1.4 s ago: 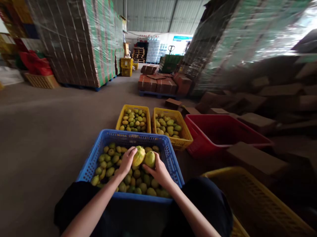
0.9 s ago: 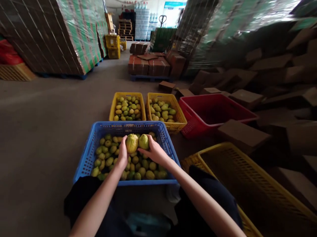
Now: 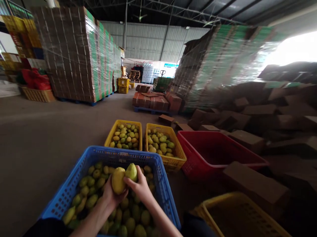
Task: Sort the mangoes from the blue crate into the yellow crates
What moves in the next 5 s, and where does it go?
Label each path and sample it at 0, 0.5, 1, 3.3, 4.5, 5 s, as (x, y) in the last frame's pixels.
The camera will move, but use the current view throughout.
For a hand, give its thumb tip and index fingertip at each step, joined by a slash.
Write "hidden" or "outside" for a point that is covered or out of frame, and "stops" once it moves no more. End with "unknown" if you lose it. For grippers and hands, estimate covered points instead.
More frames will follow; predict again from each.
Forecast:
large yellow-green mango: (118, 180) (116, 172) (115, 171) (116, 174) (138, 165) (139, 170)
small green mango: (131, 173) (132, 171) (129, 171) (128, 168) (123, 166) (124, 165)
left hand: (115, 174)/(119, 175) (111, 162)/(117, 161) (112, 161)/(117, 159) (111, 165)/(120, 162) (127, 177)/(123, 156) (120, 157)/(125, 163)

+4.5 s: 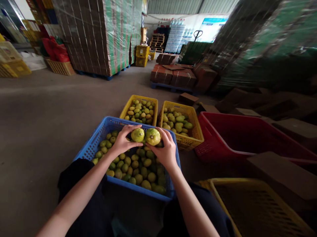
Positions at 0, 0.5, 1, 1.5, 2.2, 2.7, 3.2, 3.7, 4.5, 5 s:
large yellow-green mango: (153, 137) (154, 141) (154, 134) (152, 136) (155, 135) (153, 140) (152, 143) (149, 140) (156, 138) (146, 154)
small green mango: (138, 135) (139, 135) (140, 135) (140, 135) (141, 136) (139, 140) (139, 142) (137, 137) (137, 140) hidden
left hand: (141, 145)/(138, 127) (136, 128)/(140, 134) (145, 143)/(140, 130) (145, 144)/(139, 130) (142, 140)/(138, 130) (140, 145)/(139, 135) (139, 146)/(139, 137) (135, 135)/(139, 131) (140, 129)/(138, 136) (121, 159)/(119, 157)
right hand: (147, 142)/(155, 128) (157, 134)/(149, 136) (150, 140)/(158, 128) (154, 141)/(156, 130) (152, 141)/(158, 129) (146, 144)/(153, 135) (146, 146)/(151, 139) (152, 138)/(150, 136) (170, 137)/(166, 138) (152, 150)/(149, 154)

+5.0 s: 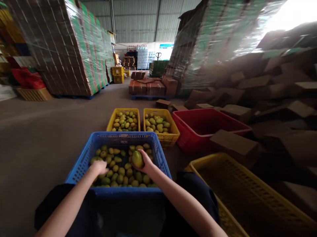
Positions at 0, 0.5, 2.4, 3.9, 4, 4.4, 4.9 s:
large yellow-green mango: (138, 159) (162, 127) (159, 128) stops
pale green wrinkled mango: hidden hidden (134, 159) (82, 144) (88, 142) (117, 145) (119, 144)
round yellow mango: hidden hidden hidden (128, 155) (126, 137) (132, 146) (130, 150)
left hand: (113, 165)/(111, 164) (106, 169)/(107, 161) (130, 157)/(134, 163) (78, 144)/(83, 138) (84, 141)/(88, 136) (113, 143)/(118, 138) (113, 138)/(118, 139)
right hand: (138, 149)/(137, 153) (162, 129)/(158, 132) (152, 157)/(152, 156) (127, 153)/(131, 157) (126, 137)/(127, 140) (131, 146)/(134, 139) (125, 151)/(127, 147)

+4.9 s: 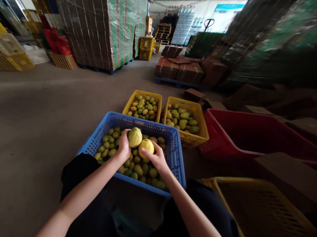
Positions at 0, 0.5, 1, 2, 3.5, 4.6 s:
pale green wrinkled mango: (135, 137) (135, 145) (139, 139) (136, 141) (155, 143) (155, 150)
round yellow mango: (146, 148) (151, 150) (154, 145) (152, 144) (133, 134) (140, 144)
left hand: (129, 129)/(134, 131) (130, 134)/(141, 139) (136, 128)/(140, 132) (132, 129)/(136, 132) (122, 123)/(134, 128) (138, 137)/(145, 144)
right hand: (140, 149)/(143, 142) (141, 156)/(152, 141) (148, 145)/(153, 139) (147, 152)/(154, 136) (144, 150)/(155, 136) (158, 139)/(154, 148)

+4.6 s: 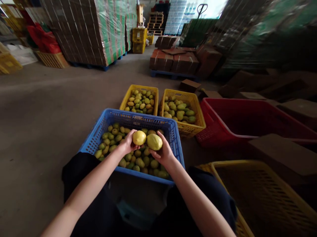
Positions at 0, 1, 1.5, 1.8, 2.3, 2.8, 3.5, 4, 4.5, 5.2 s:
pale green wrinkled mango: (154, 142) (157, 130) (153, 136) (151, 136) (155, 136) (157, 139) (159, 139) (156, 145) (154, 141) (163, 135)
round yellow mango: (139, 138) (140, 124) (139, 129) (135, 131) (135, 131) (134, 131) (133, 133) (141, 143) (141, 138) (134, 131)
left hand: (137, 131)/(144, 137) (133, 122)/(134, 119) (139, 123)/(142, 123) (132, 121)/(137, 123) (131, 124)/(136, 126) (131, 130)/(136, 127) (128, 124)/(131, 125) (137, 132)/(145, 137) (139, 130)/(142, 133) (132, 126)/(138, 120)
right hand: (156, 131)/(153, 140) (166, 132)/(161, 126) (153, 133)/(150, 131) (153, 131)/(149, 133) (158, 129)/(152, 131) (160, 132)/(156, 133) (164, 134)/(161, 133) (165, 138)/(154, 137) (153, 135)/(154, 134) (171, 129)/(162, 123)

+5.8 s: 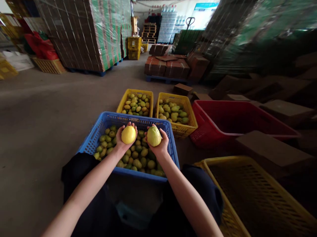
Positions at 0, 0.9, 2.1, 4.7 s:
pale green wrinkled mango: (154, 136) (153, 136) (163, 133) hidden
round yellow mango: (129, 135) (130, 135) (136, 104) hidden
left hand: (125, 126)/(129, 120) (127, 127)/(130, 124) (123, 98)/(124, 100) (128, 130)/(131, 133)
right hand: (159, 129)/(153, 125) (157, 130)/(152, 125) (168, 127)/(164, 122) (141, 128)/(140, 128)

